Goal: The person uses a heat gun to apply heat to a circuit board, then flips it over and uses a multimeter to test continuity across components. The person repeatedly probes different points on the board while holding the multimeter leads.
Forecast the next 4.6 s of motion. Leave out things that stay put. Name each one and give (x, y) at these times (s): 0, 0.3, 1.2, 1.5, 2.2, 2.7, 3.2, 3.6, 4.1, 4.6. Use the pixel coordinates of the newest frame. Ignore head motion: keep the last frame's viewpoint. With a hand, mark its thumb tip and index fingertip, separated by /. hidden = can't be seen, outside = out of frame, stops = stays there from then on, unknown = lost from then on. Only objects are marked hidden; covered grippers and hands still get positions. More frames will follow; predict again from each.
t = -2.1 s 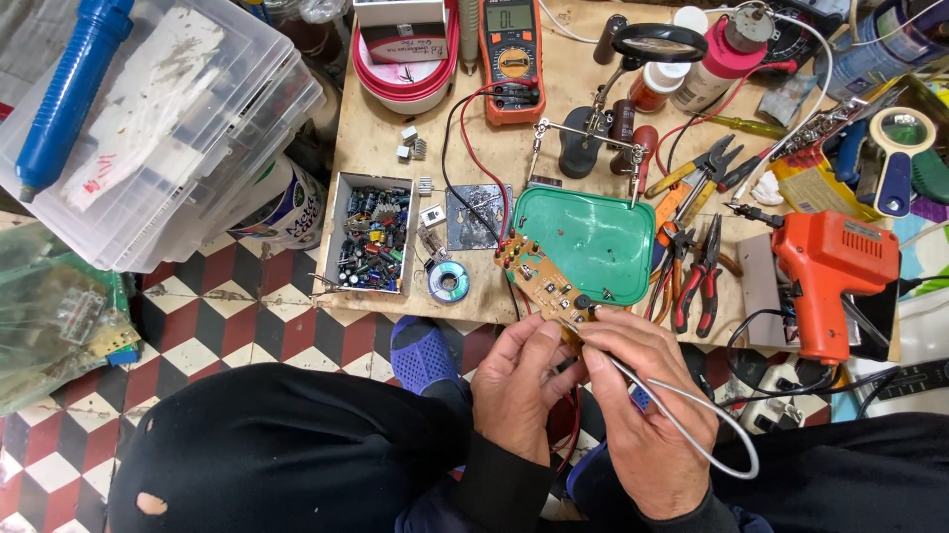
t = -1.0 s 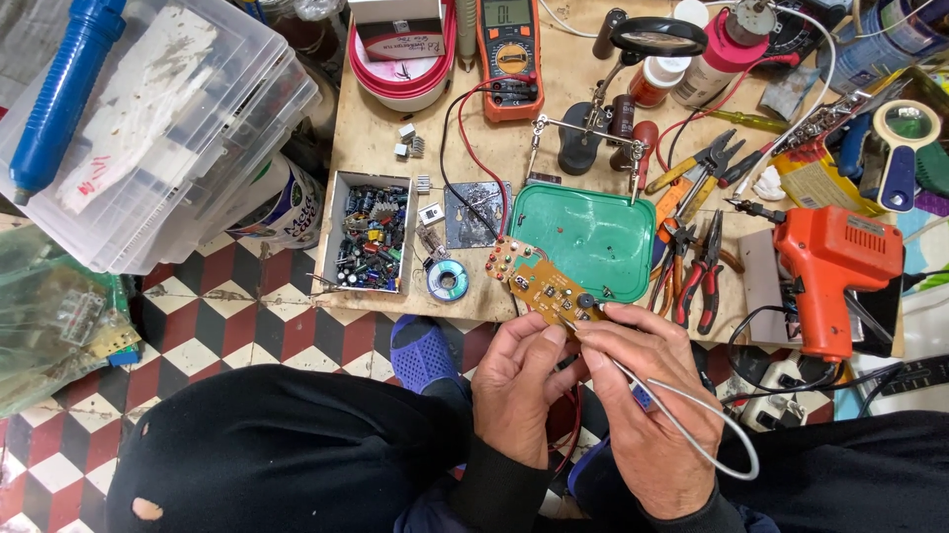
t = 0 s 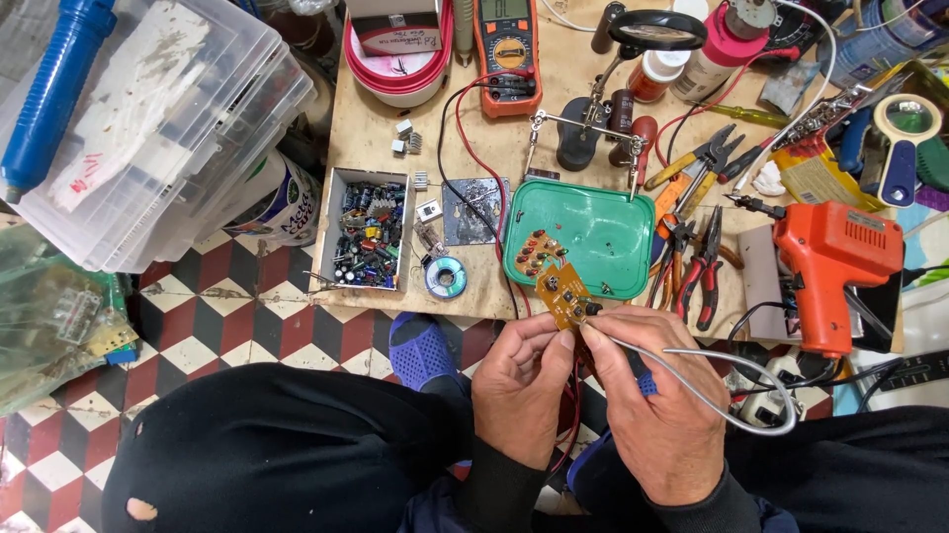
long brown and green circuit board: (565, 296) (569, 298) (577, 302) (599, 301) (608, 319) (610, 321) (614, 323) (600, 311) (578, 322) (564, 326)
looped grey wire probe tool: (700, 394) (706, 369) (724, 359) (714, 328) hidden hidden hidden (717, 358) (720, 370) (708, 382)
left hand: (566, 335)/(566, 319) (571, 338)/(570, 320) (578, 342)/(576, 323) (592, 345)/(582, 316) (613, 366)/(591, 329) (612, 367)/(599, 327) (614, 368)/(601, 327) (597, 358)/(590, 323) (561, 334)/(569, 312) (533, 325)/(550, 312)
right hand: (589, 330)/(594, 323) (594, 324)/(601, 328) (605, 316)/(611, 333) (636, 314)/(629, 322) (635, 334)/(609, 301) (633, 334)/(610, 301) (631, 326)/(613, 302) (640, 305)/(630, 383) (625, 321)/(607, 367) (601, 335)/(595, 322)

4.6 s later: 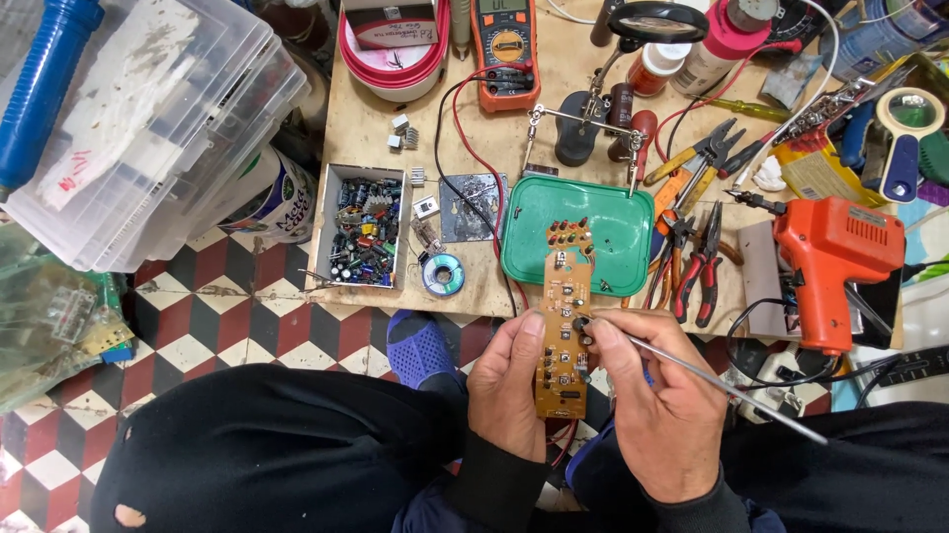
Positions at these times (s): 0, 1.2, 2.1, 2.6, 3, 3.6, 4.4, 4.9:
long brown and green circuit board: (565, 323) (568, 309) (474, 313) (481, 322) (479, 310) (494, 302) (550, 324) (545, 328)
looped grey wire probe tool: (712, 381) (713, 448) (679, 251) (667, 249) stops
tiny electronic component: hidden hidden hidden hidden hidden hidden (634, 277) (608, 310)
left hand: (534, 322)/(551, 308) (532, 322)/(541, 308) (453, 312)/(457, 302) (460, 316)/(471, 313) (445, 308)/(471, 295) (453, 306)/(489, 283) (537, 326)/(539, 277) (575, 341)/(529, 279)
right hand: (603, 332)/(597, 319) (612, 357)/(602, 340) (695, 252)/(705, 266) (567, 259)/(565, 250) (550, 255)/(553, 247) (552, 241)/(561, 244) (642, 292)/(636, 268) (629, 314)/(627, 298)

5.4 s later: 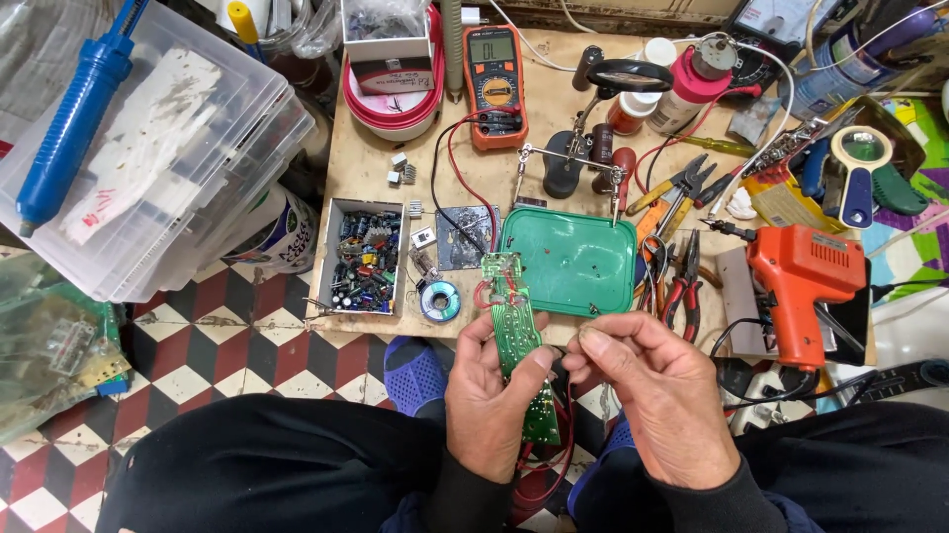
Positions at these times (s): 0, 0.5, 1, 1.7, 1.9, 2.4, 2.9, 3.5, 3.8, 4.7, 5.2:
long brown and green circuit board: (520, 348) (524, 348) (536, 343) (537, 348) (527, 348) (505, 336) (517, 336) (509, 342) (519, 349) (549, 353) (551, 352)
tiny electronic component: (569, 345) (561, 343) hidden hidden hidden (571, 331) (562, 338) (552, 348) (558, 357) (555, 326) hidden
left hand: (545, 352)/(509, 312) (555, 358)/(515, 301) (553, 361)/(521, 319) (523, 343)/(541, 324) (524, 345)/(534, 322) (535, 347)/(512, 314) (552, 352)/(522, 312) (540, 347)/(519, 318) (547, 355)/(536, 332) (546, 365)/(559, 314) (555, 367)/(559, 311)
right hand: (590, 341)/(582, 332) (576, 342)/(567, 337) (572, 340)/(568, 339) (574, 337)/(568, 330) (575, 336)/(572, 328) (580, 336)/(573, 333) (574, 342)/(570, 336) (566, 361)/(560, 351) (568, 376)/(567, 357) (563, 336)/(560, 327) (562, 333)/(557, 328)

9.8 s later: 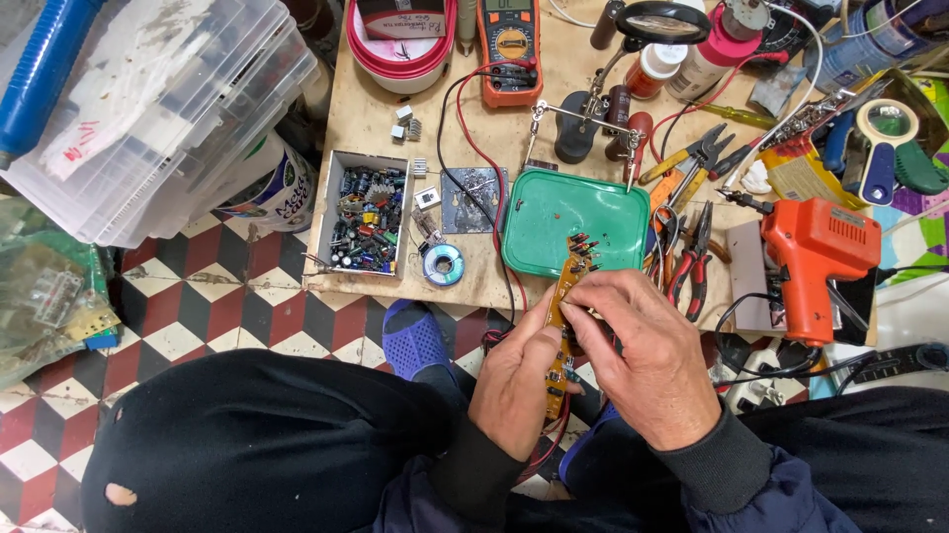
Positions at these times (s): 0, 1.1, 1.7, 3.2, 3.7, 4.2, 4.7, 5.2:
long brown and green circuit board: (562, 324) (590, 353) (594, 292) (609, 290) (625, 306) (622, 302) (617, 302) (573, 290)
left hand: (549, 329)/(563, 280) (563, 350)/(592, 312) (520, 316)/(506, 292) (571, 349)/(573, 328) (577, 350)/(579, 340) (577, 353)/(576, 345) (570, 353)/(570, 344) (553, 340)/(557, 330)
right hand: (571, 308)/(572, 297) (642, 290)/(625, 293) (670, 315)/(657, 302) (593, 369)/(608, 297) (590, 373)/(607, 305) (585, 375)/(596, 320) (582, 377)/(596, 316) (567, 367)/(591, 296)

